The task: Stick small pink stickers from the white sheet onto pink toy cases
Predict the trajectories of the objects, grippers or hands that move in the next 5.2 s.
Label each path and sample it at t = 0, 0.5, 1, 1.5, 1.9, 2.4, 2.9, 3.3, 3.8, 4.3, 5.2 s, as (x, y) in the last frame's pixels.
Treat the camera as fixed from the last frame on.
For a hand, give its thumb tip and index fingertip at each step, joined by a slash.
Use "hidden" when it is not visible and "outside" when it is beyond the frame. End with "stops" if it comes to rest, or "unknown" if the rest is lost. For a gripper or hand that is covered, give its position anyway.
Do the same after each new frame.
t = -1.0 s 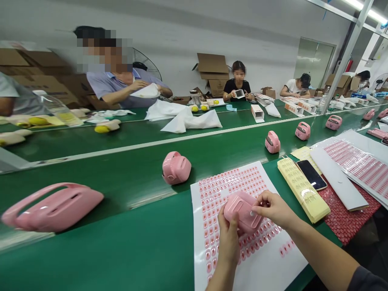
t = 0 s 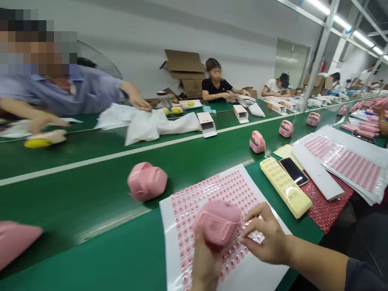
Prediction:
pink toy case with handle: (218, 222) (196, 224) (178, 230) (159, 240) (172, 237) (228, 234) (222, 237) (217, 242) (211, 248) (202, 256) outside
left hand: (200, 217)/(214, 210) (166, 225)/(187, 208) (135, 249)/(169, 222) (105, 264)/(151, 228) (170, 246)/(166, 221) (237, 249)/(217, 219) (230, 255)/(210, 223) (226, 258)/(204, 229) (220, 263)/(197, 233) (213, 270)/(188, 240) outside
right hand: (245, 234)/(244, 234) (297, 191)/(298, 193) outside outside (212, 268)/(209, 274) (230, 232)/(221, 228) (227, 236)/(214, 236) (221, 243)/(206, 242) (211, 250)/(195, 249) (201, 256)/(186, 257) outside

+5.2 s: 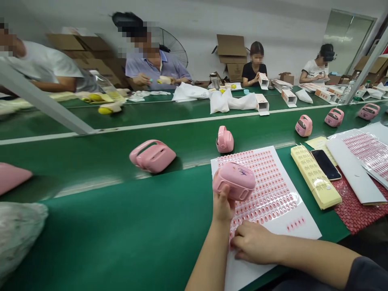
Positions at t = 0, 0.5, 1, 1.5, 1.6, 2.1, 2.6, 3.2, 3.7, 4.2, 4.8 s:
pink toy case with handle: (234, 181) (193, 188) (184, 178) (209, 167) (212, 166) (209, 166) (206, 169) (203, 170) (199, 174) (194, 177) (186, 180)
left hand: (225, 183)/(224, 168) (165, 195)/(193, 175) (155, 195)/(189, 164) (184, 183)/(212, 154) (186, 182)/(211, 153) (185, 180)/(211, 152) (184, 184)/(206, 159) (183, 187)/(207, 158) (176, 188)/(205, 160) (172, 190)/(199, 161) (165, 192)/(199, 160)
right hand: (234, 251)/(236, 245) (212, 270)/(218, 270) (230, 187)/(228, 195) (235, 162)/(233, 180) (238, 160)/(236, 178) (240, 164)/(235, 176) (237, 166)/(231, 175) (229, 165)/(224, 175) (229, 167)/(223, 182) (225, 171)/(221, 185) (214, 170)/(208, 165)

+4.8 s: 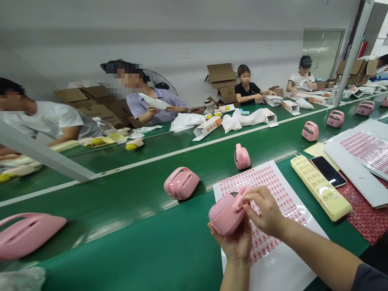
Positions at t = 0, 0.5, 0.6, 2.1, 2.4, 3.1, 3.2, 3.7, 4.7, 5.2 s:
pink toy case with handle: (229, 213) (232, 215) (233, 214) (267, 145) stops
pink toy case with handle: (242, 157) (242, 157) (242, 157) (246, 155) (244, 177) (228, 213) (229, 214) (226, 216) (233, 220) (235, 220)
left hand: (213, 224)/(228, 195) (222, 220)/(234, 198) (223, 220)/(235, 201) (269, 225)/(268, 221) (234, 215)/(238, 201) (207, 211)/(224, 202) (207, 213)/(222, 203) (205, 216)/(222, 204) (222, 222)/(222, 208) (221, 222)/(219, 209)
right hand: (246, 203)/(241, 200) (234, 212)/(237, 195) (239, 203)/(239, 197) (246, 154)/(248, 145) (257, 169)/(250, 171) (321, 200)/(320, 202) (320, 201)/(322, 206) (318, 198)/(318, 202) (238, 226)/(243, 222) (238, 222)/(242, 222)

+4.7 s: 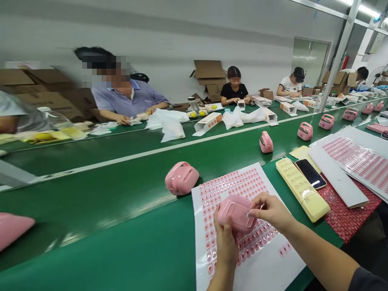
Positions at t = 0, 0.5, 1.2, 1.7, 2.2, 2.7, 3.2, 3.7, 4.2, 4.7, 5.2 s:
pink toy case with handle: (236, 213) (237, 213) (231, 215) (219, 212) (183, 224) (191, 220) (234, 213) (253, 220) stops
left hand: (228, 213)/(223, 203) (226, 214)/(220, 204) (213, 209)/(225, 201) (195, 212)/(208, 202) (146, 235)/(176, 208) (155, 235)/(178, 210) (243, 222)/(217, 201) (260, 236)/(242, 208) (263, 239)/(246, 210) stops
right hand: (246, 214)/(250, 212) (244, 213)/(247, 212) (289, 194)/(291, 197) (310, 194)/(310, 194) outside/(222, 288) outside (245, 236)/(240, 241) (258, 211)/(254, 208) (261, 217)/(257, 216) (261, 214)/(263, 221) (261, 216)/(262, 221)

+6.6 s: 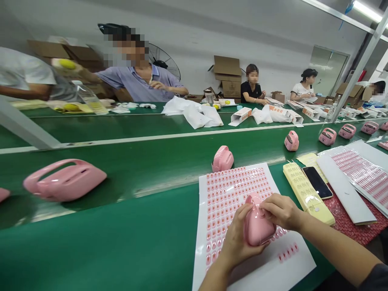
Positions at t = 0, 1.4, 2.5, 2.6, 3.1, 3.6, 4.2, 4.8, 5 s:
pink toy case with handle: (259, 221) (257, 222) (259, 219) (259, 219) (261, 219) (242, 208) (229, 204) stops
small pink sticker: hidden hidden hidden hidden hidden hidden hidden (254, 205) (255, 195)
left hand: (264, 239)/(253, 207) (262, 239)/(251, 207) (263, 235)/(253, 204) (263, 236)/(253, 205) (262, 232)/(260, 205) (235, 205)/(231, 194) (210, 199)/(223, 191) (205, 206)/(219, 194) (209, 210)/(218, 193)
right hand: (263, 212)/(258, 210) (268, 218)/(258, 215) (264, 213)/(258, 213) (265, 213)/(259, 214) (278, 221)/(270, 218) (291, 224)/(290, 226) (291, 222)/(289, 227) (259, 201)/(254, 202) (257, 195)/(252, 199)

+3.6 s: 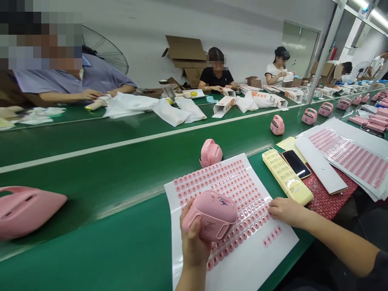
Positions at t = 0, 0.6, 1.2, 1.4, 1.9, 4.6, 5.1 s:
pink toy case with handle: (210, 215) (193, 215) (193, 212) (194, 214) (193, 215) (199, 248) (215, 214)
small pink sticker: hidden hidden (221, 210) (220, 199) (221, 204) (204, 237) hidden
left hand: (198, 216)/(197, 202) (162, 218)/(185, 202) (162, 224)/(182, 205) (166, 229)/(181, 204) (169, 234)/(176, 206) unknown
right hand: (272, 213)/(272, 215) (271, 212)/(270, 217) (226, 205)/(222, 207) (223, 199)/(218, 205) (229, 201)/(227, 215) (220, 269)/(203, 259) (231, 204)/(228, 195)

